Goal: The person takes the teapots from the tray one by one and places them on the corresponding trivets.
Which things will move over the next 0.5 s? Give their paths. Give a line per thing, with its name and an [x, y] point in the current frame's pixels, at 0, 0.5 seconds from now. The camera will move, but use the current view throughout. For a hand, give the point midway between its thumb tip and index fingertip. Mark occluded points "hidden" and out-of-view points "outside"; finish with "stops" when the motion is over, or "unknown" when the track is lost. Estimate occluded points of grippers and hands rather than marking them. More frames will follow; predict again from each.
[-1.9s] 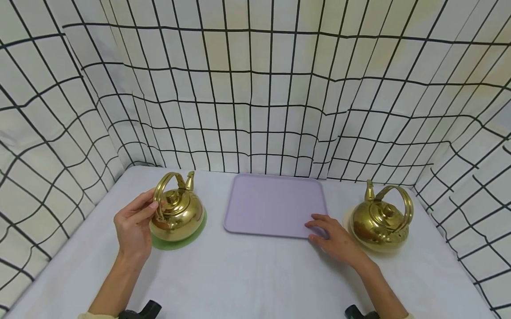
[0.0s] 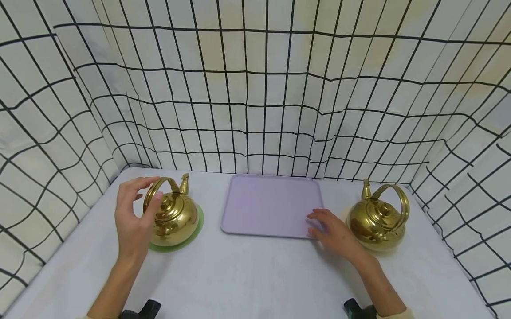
left hand: [152, 186] [185, 177]
right hand: [298, 222] [300, 206]

